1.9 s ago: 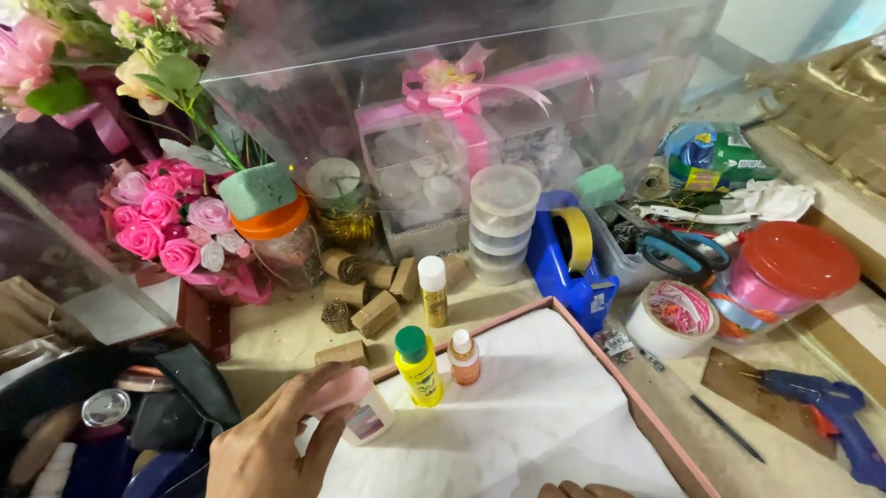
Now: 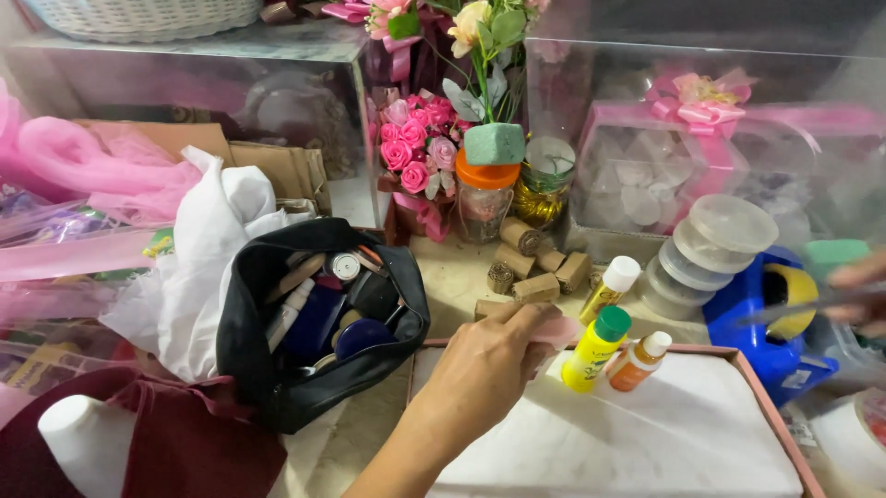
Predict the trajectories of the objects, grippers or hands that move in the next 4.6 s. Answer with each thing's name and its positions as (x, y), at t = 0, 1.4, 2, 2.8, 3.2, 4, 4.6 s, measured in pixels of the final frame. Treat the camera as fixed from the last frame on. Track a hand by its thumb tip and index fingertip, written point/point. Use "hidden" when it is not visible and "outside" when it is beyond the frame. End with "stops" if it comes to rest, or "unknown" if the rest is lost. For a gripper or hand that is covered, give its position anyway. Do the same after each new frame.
thin black pen: (817, 303) (512, 278) (523, 273) (577, 275) (591, 279) (513, 452) (469, 460)
right hand: (810, 266)/(787, 256) (509, 300)/(513, 309) (520, 295)/(524, 303) (558, 302)/(567, 308) (573, 308)/(582, 318) (511, 454)/(514, 437) (466, 447)/(489, 449)

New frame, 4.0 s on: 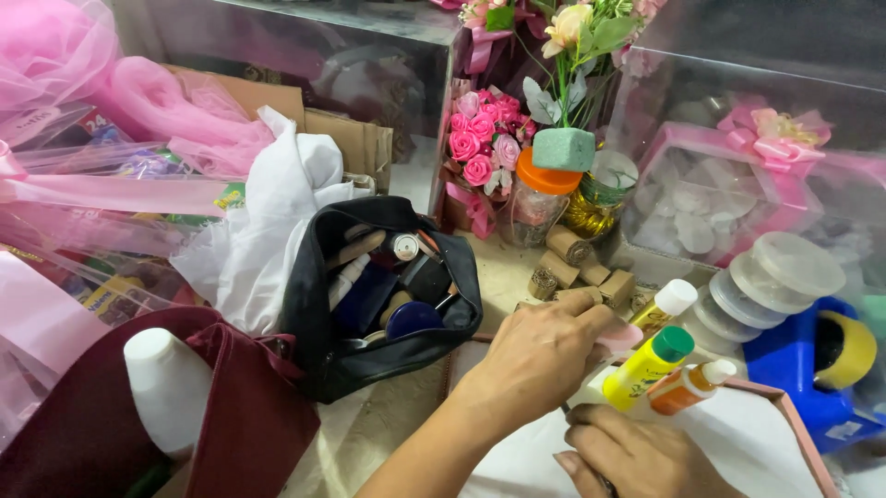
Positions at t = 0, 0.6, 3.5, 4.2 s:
pink Vaseline lotion bottle: (612, 349) (599, 343) (562, 297) (499, 327)
thin black pen: (584, 445) (539, 447) outside outside
left hand: (606, 348)/(607, 331) (589, 342)/(606, 319) (559, 310)/(542, 252) (501, 349)/(443, 302)
right hand: (566, 450)/(569, 434) (519, 436)/(541, 442) outside outside

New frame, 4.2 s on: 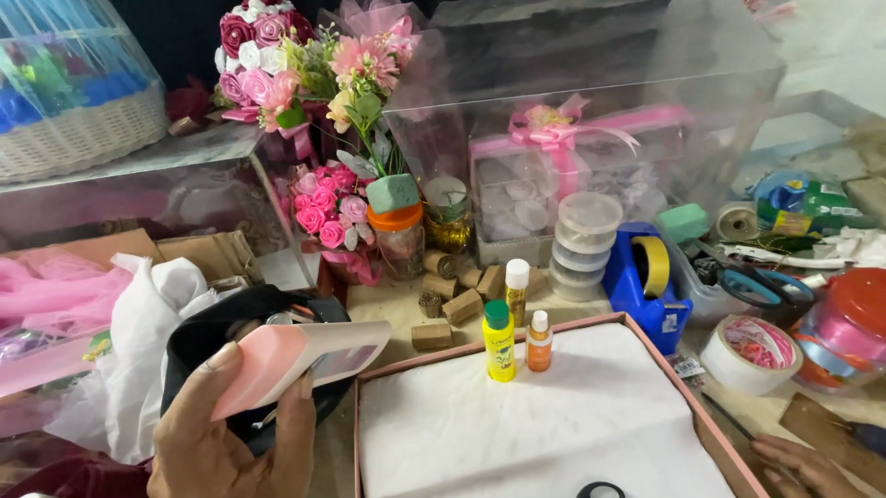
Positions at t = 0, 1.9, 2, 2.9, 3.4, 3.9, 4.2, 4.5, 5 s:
pink Vaseline lotion bottle: (302, 360) (420, 462) stops
black-handled scissors: (588, 494) hidden hidden (471, 401) (446, 387) (450, 386) (439, 383) (435, 382) (455, 389)
left hand: (298, 376)/(220, 361) (393, 415)/(386, 399) (414, 397)/(412, 379) (452, 378)/(445, 380) (447, 373)/(446, 375) (445, 373)/(445, 376) (445, 376)/(446, 378) (445, 379)/(448, 381) (459, 390)/(450, 369)

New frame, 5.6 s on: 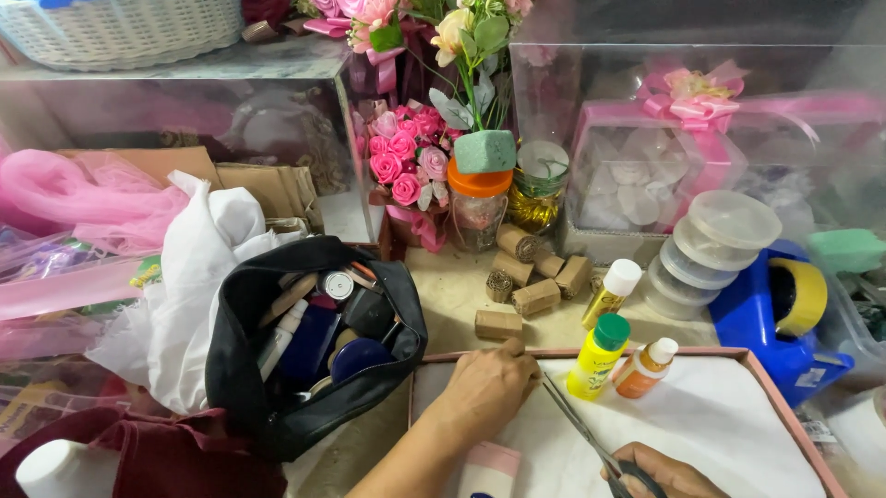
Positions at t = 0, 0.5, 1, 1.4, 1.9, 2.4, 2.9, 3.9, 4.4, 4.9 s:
black-handled scissors: (599, 450) (594, 446) (592, 446) (591, 444) (591, 439) (588, 441) (589, 439) (599, 434) (596, 432) (591, 434)
left hand: (538, 377)/(528, 381) (534, 373)/(525, 380) (530, 380)/(524, 379) (528, 377)/(523, 381) (527, 375)/(521, 382) (524, 374)/(517, 381) stops
right hand: (614, 474)/(602, 478) (608, 469)/(594, 472) (606, 473)/(591, 471) (605, 480)/(591, 470) (607, 476)/(594, 465) (599, 475)/(590, 463) (597, 468)/(590, 460) (615, 465)/(602, 456) (611, 459)/(599, 455) (602, 453)/(594, 453)

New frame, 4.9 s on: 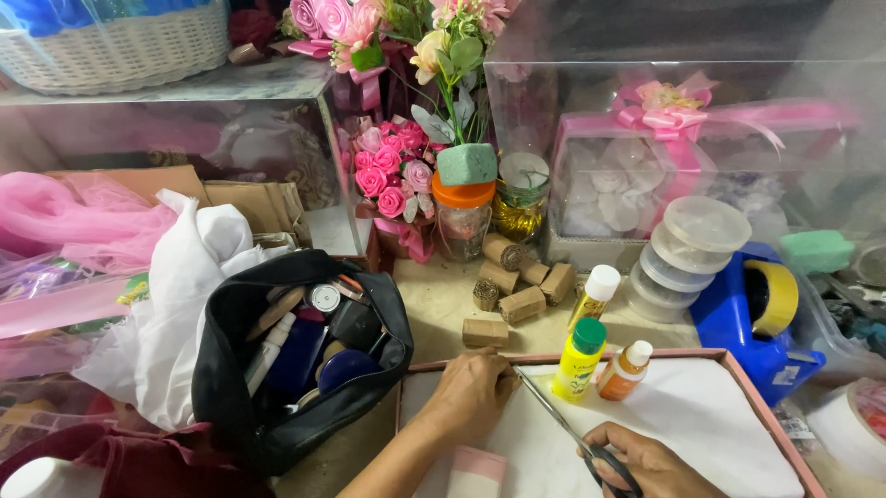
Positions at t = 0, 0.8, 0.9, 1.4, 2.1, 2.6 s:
right hand: (588, 458)/(581, 458) (591, 441)/(580, 454) (597, 439)/(583, 456) (591, 462)/(584, 455) (600, 451)/(593, 449) (598, 455)/(577, 453)

